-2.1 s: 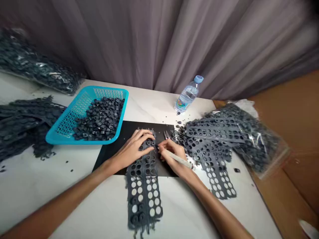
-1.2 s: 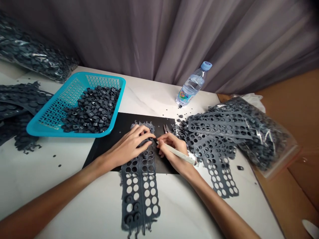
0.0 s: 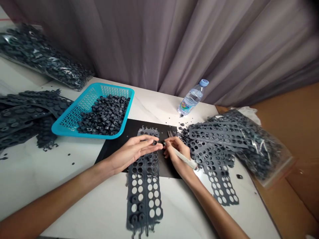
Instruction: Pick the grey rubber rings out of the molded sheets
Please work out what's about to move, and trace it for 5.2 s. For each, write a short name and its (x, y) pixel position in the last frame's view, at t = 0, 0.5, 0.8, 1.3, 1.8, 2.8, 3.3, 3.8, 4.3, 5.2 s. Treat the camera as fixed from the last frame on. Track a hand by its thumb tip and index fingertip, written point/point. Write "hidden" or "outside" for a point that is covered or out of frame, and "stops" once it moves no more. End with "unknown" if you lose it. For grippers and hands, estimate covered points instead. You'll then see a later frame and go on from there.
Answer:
white craft knife: (181, 156) (180, 157) (180, 158) (176, 157) (173, 157) (174, 157) (175, 158) (174, 158) (178, 155) (178, 155)
grey rubber ring: (155, 142) (156, 142) (147, 128) hidden hidden hidden hidden hidden hidden hidden
grey rubber ring: hidden hidden hidden hidden hidden hidden hidden (147, 132) (153, 142) hidden
left hand: (153, 139)/(158, 139) (154, 140)/(161, 140) (143, 125)/(150, 126) (150, 141)/(151, 139) (151, 147)/(152, 143) (150, 137)/(151, 139) (152, 144)/(153, 142) (148, 129)/(148, 130) (152, 139)/(156, 140) (110, 100)/(113, 102)
right hand: (167, 141)/(166, 143) (166, 143)/(165, 145) (165, 143)/(164, 145) (160, 144)/(160, 145) (158, 144)/(158, 147) (158, 145)/(157, 147) (159, 146)/(159, 148) (158, 145)/(159, 148) (165, 140)/(164, 142) (165, 140)/(164, 142)

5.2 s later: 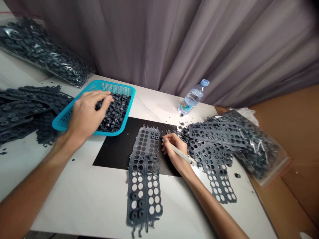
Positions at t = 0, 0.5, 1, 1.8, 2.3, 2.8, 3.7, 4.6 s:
white craft knife: (178, 152) (182, 151) (180, 152) (181, 152) (180, 152) (178, 151) (160, 164) (160, 164)
pink thread snips: (168, 132) (168, 132) (168, 132) (168, 132) (168, 132) (168, 132) (165, 133) (169, 145)
grey rubber ring: hidden hidden hidden (150, 131) (151, 132) (150, 134) (155, 138) (156, 141)
left hand: (112, 97)/(114, 99) (156, 144)/(159, 135) (156, 146)/(158, 139) (148, 127)/(152, 129) (149, 130)/(153, 130) (148, 129)/(152, 133) (156, 141)/(161, 136) (156, 145)/(163, 138)
right hand: (165, 138)/(164, 140) (165, 141)/(164, 142) (163, 143)/(162, 145) (165, 140)/(163, 142) (165, 139)/(164, 141) (165, 139)/(164, 142) (164, 146)/(156, 137) (172, 151)/(169, 140)

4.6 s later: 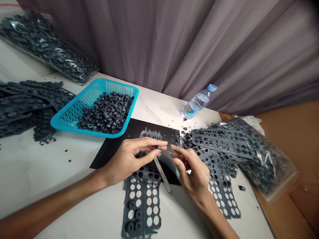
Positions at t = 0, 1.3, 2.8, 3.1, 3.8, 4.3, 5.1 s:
white craft knife: (162, 173) (162, 173) (162, 173) (172, 183) (194, 168) (182, 165) (180, 166)
pink thread snips: (174, 155) (169, 158) (171, 141) stops
grey rubber ring: (159, 147) (160, 154) hidden hidden hidden hidden hidden
left hand: (159, 152)/(167, 144) (162, 159)/(171, 150) (151, 144)/(157, 143) (150, 146)/(158, 143) (153, 156)/(158, 150) stops
right hand: (175, 159)/(173, 147) (173, 164)/(171, 147) (162, 155)/(165, 142) (170, 173)/(163, 147) (179, 150)/(179, 153) (165, 152)/(164, 148) (163, 153)/(162, 155)

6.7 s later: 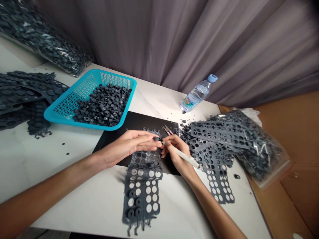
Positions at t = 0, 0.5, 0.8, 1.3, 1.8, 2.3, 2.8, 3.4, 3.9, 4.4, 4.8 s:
left hand: (155, 135)/(159, 137) (115, 95)/(116, 95) (160, 141)/(162, 136) (159, 142)/(160, 136) (154, 120)/(155, 121) (155, 135)/(158, 138) (155, 134)/(158, 136) (122, 106)/(115, 107) (152, 133)/(153, 128) (155, 143)/(160, 140) (156, 140)/(159, 135)

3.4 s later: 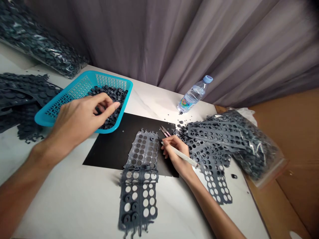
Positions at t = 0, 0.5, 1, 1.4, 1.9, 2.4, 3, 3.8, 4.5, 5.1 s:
grey perforated rubber sheet: (140, 177) (140, 177) (140, 177) (139, 177) (140, 176) (139, 176) (139, 176) (139, 177) (140, 179) (197, 161)
white craft knife: (181, 155) (179, 155) (178, 153) (177, 153) (174, 156) (177, 152) (175, 153) (183, 160) (177, 181) (243, 175)
grey rubber ring: (152, 139) (152, 139) (152, 139) (153, 139) (153, 139) (154, 139) (155, 139) (155, 145) (155, 144) (154, 139)
left hand: (117, 108)/(110, 109) (149, 135)/(150, 130) (152, 145)/(157, 142) (153, 142)/(156, 137) (152, 138)/(155, 140) (152, 139)/(157, 137) (153, 141)/(155, 141) (155, 140)/(160, 142) (153, 136)/(162, 141) (150, 134)/(161, 135)
right hand: (165, 141)/(164, 143) (161, 142)/(160, 144) (160, 142)/(160, 144) (159, 142)/(159, 145) (158, 143)/(159, 148) (160, 140)/(159, 143) (158, 142)/(159, 146) (168, 138)/(165, 142) (152, 180)/(152, 175) (203, 164)/(206, 168)

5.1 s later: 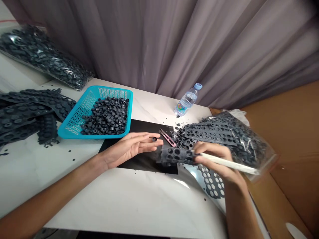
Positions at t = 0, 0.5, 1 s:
grey perforated rubber sheet: (192, 156) (211, 139) (211, 139)
white craft knife: (227, 163) (236, 144) (178, 150)
left hand: (150, 135)/(160, 135) (150, 135)/(159, 134) (121, 113)/(119, 111)
right hand: (195, 157)/(198, 161) (231, 131)/(235, 131) (175, 139)/(175, 127)

